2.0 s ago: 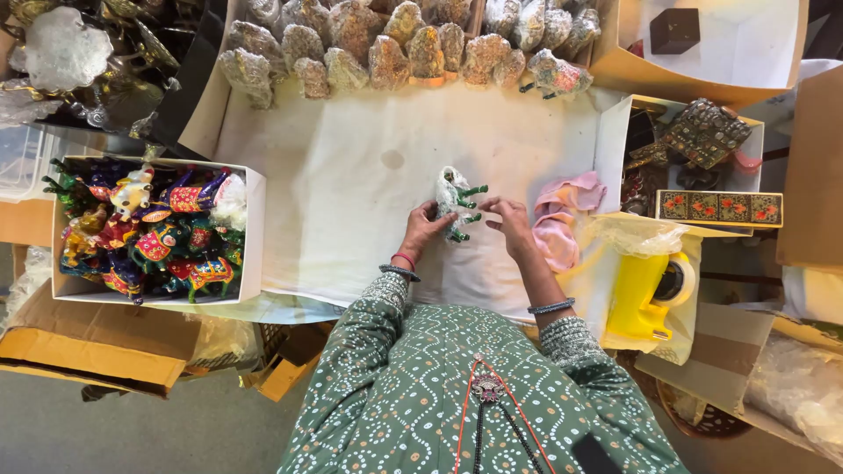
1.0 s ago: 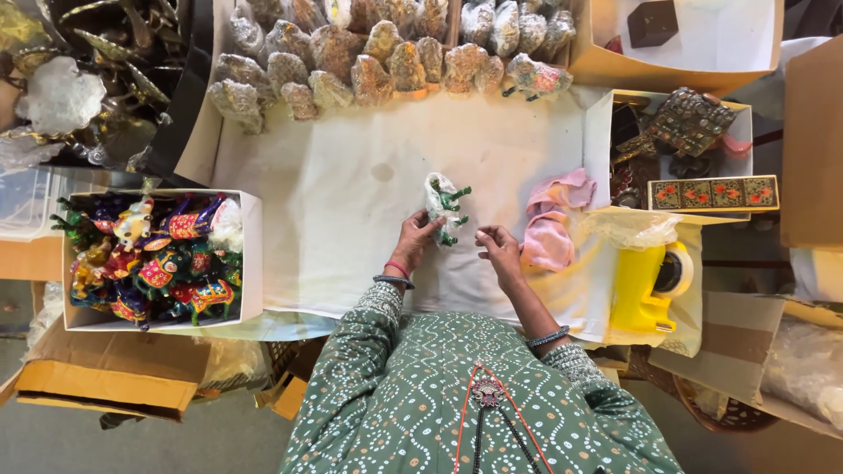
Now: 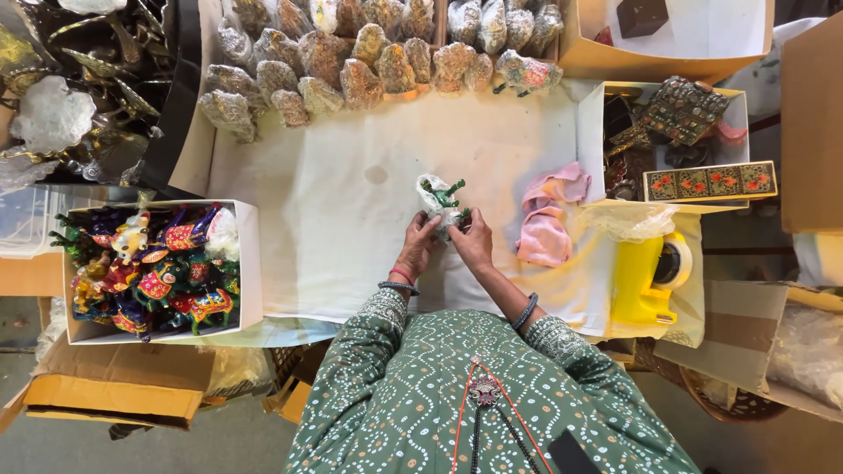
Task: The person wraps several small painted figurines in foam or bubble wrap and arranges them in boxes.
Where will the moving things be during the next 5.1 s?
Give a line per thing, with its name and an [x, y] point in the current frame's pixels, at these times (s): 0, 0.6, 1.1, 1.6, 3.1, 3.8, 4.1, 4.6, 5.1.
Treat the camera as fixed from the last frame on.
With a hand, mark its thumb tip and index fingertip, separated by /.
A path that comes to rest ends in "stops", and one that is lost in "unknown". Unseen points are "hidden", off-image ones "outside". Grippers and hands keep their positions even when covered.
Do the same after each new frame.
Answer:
left hand: [438, 218]/[438, 208] [445, 225]/[440, 208] stops
right hand: [448, 225]/[463, 219] [529, 244]/[533, 236] [689, 318]/[694, 321] [670, 317]/[669, 317] [548, 266]/[550, 260] [459, 232]/[465, 230] [461, 232]/[468, 229] [464, 230]/[474, 227] [471, 232]/[474, 231]

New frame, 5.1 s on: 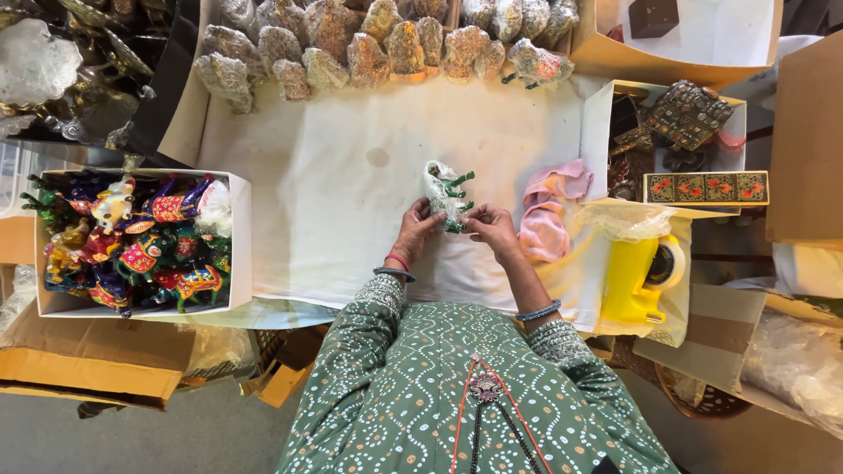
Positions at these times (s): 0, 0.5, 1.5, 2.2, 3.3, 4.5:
green animal figurine in bubble wrap: [444, 195] [443, 188] [459, 196] [461, 194] [460, 202] [457, 212]
left hand: [443, 213]/[437, 196] [440, 208]/[437, 192] [444, 208]/[454, 189] [451, 214]/[457, 201] [451, 216]/[464, 196] [448, 220]/[463, 207]
right hand: [465, 218]/[468, 216] [470, 215]/[472, 218] [470, 217]/[469, 186] [473, 191]/[476, 173] [471, 202]/[465, 194] [465, 203]/[464, 196]

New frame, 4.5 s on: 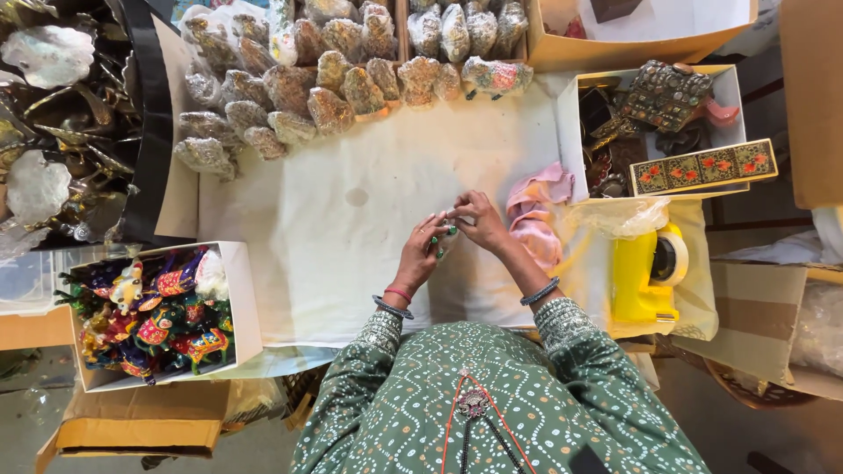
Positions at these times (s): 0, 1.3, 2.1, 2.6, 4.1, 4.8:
green animal figurine in bubble wrap: [444, 233] [443, 233] [449, 229] [446, 233] [454, 232] [465, 236]
left hand: [436, 243]/[447, 228] [436, 235]/[441, 224] [437, 239]/[451, 223] [438, 243]/[449, 226] [442, 238]/[454, 224] [454, 261]/[472, 239]
right hand: [452, 223]/[449, 216] [500, 258]/[499, 247] [464, 232]/[455, 218] [551, 279]/[554, 274] [664, 328]/[660, 332] [526, 250]/[528, 262]

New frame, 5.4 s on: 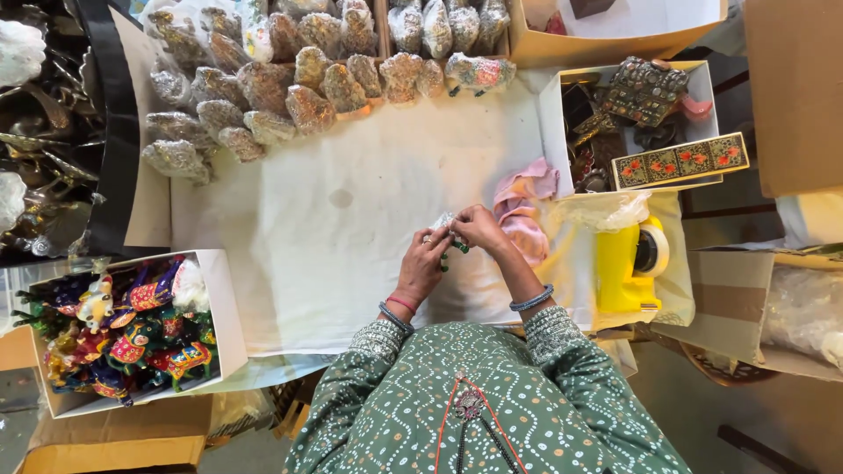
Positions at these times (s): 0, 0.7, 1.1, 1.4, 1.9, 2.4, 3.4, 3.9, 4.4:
green animal figurine in bubble wrap: [447, 233] [446, 230] [435, 232] [424, 234] [418, 232] [431, 231] [422, 223] [422, 225] [428, 223]
left hand: [435, 258]/[452, 237] [434, 255]/[450, 231] [424, 245]/[439, 225] [419, 232]/[424, 217] [411, 230]/[414, 215] [418, 232]/[417, 207] [419, 234]/[413, 220] stops
right hand: [450, 223]/[455, 233] [448, 224]/[456, 234] [445, 224]/[449, 229] [434, 220]/[437, 242] [435, 234]/[441, 243] [432, 246]/[429, 231] [439, 241]/[432, 207] [430, 243]/[423, 212] [444, 249]/[448, 201]

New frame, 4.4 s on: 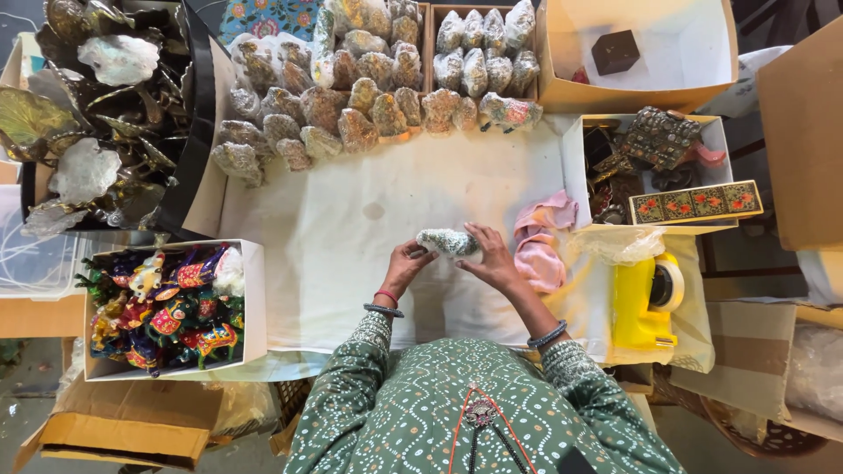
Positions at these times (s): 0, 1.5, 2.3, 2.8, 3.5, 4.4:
green animal figurine in bubble wrap: [447, 242] [533, 147] [546, 129] [564, 123] [560, 116] [560, 116]
left hand: [437, 254]/[435, 242] [411, 254]/[403, 240] stops
right hand: [459, 266]/[467, 222] [548, 161]/[533, 141] [518, 145]/[566, 125] [560, 141]/[580, 128] [547, 165]/[562, 165] [506, 122]/[512, 107]

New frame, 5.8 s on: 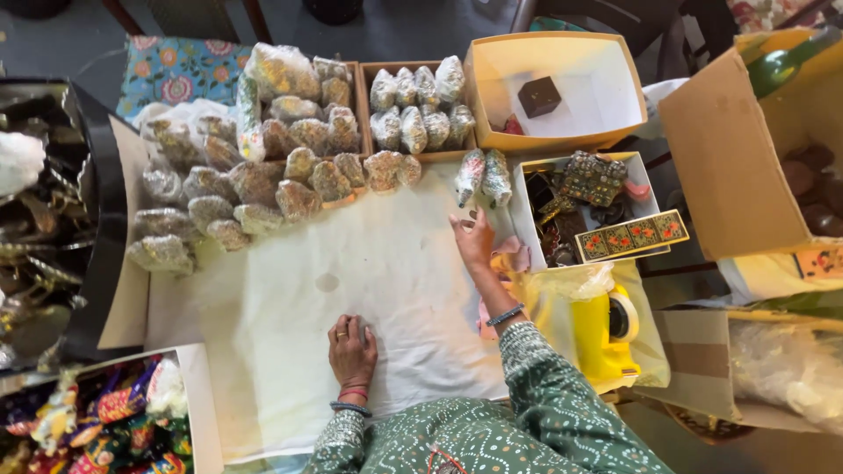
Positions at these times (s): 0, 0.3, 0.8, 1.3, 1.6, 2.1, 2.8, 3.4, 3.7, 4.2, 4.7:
pink cloth: [508, 267] [508, 267] [508, 267] [509, 296] [501, 358] [480, 268] [495, 298] [500, 295] [493, 288] stops
left hand: [367, 329]/[358, 316] [364, 327]/[354, 315] [365, 328]/[355, 316] [365, 329]/[355, 318] [379, 354]/[364, 331] [381, 385]/[366, 360] [283, 370]/[276, 357] [167, 422]/[137, 426] [106, 468]/outside outside [144, 401]/[126, 375]
right hand: [450, 216]/[473, 201] [446, 189]/[475, 178] [452, 198]/[476, 187] [487, 300]/[489, 282] [485, 366]/[484, 348] [445, 273]/[459, 248] [481, 293]/[490, 283] [475, 291]/[490, 275] [475, 278]/[486, 266] [478, 277]/[491, 267] [479, 278]/[493, 268]

